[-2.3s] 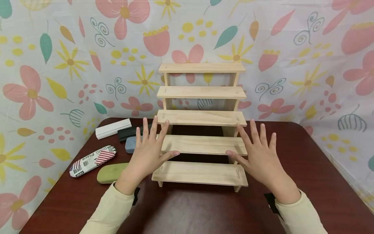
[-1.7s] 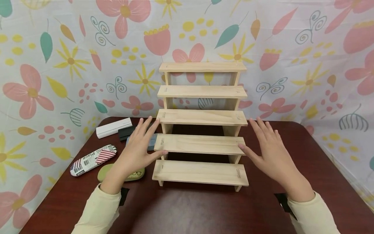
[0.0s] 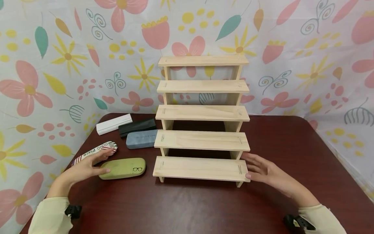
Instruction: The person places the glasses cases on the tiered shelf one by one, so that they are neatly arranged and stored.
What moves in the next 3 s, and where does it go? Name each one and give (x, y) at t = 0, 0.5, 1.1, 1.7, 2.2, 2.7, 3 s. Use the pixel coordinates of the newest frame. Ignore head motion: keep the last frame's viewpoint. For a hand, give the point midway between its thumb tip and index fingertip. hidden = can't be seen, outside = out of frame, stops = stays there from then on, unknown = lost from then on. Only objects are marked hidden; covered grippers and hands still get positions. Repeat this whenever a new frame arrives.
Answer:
green glasses case: (122, 168) (122, 169) (122, 168) (120, 161) (121, 135) (140, 103) (156, 86)
left hand: (118, 160) (117, 167) (117, 167) (112, 159) (114, 136) (132, 104) (147, 88)

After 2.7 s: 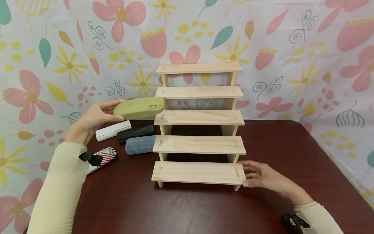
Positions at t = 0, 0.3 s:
green glasses case: (139, 109) (154, 92)
left hand: (131, 110) (145, 94)

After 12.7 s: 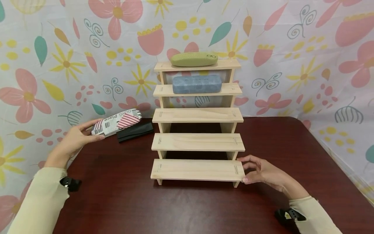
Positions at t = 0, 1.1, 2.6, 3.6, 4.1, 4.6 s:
newsprint flag-pattern glasses case: (117, 123) (191, 108) (200, 111) stops
left hand: (111, 128) (184, 109) (186, 107) (127, 123) (126, 131) (128, 135)

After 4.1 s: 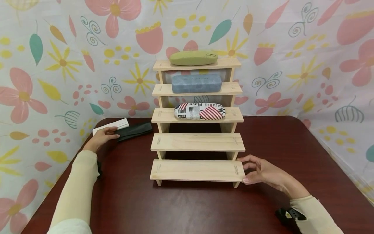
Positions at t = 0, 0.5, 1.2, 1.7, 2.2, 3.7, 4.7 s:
black glasses case: (134, 131) (134, 132) (134, 131) (129, 131) (123, 129) (153, 138) (197, 140)
left hand: (124, 131) (127, 135) (127, 135) (121, 134) (114, 134) (140, 139) (183, 139)

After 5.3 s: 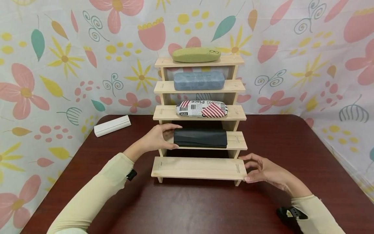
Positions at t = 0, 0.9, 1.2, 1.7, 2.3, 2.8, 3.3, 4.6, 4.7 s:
white glasses case: (112, 125) (112, 125) (112, 125) (113, 125) (113, 125) (114, 126) (115, 124) (120, 125) (125, 126)
left hand: (186, 137) (117, 115) (106, 118) (104, 126) (106, 131) (109, 131) (109, 128) (109, 132) (114, 132)

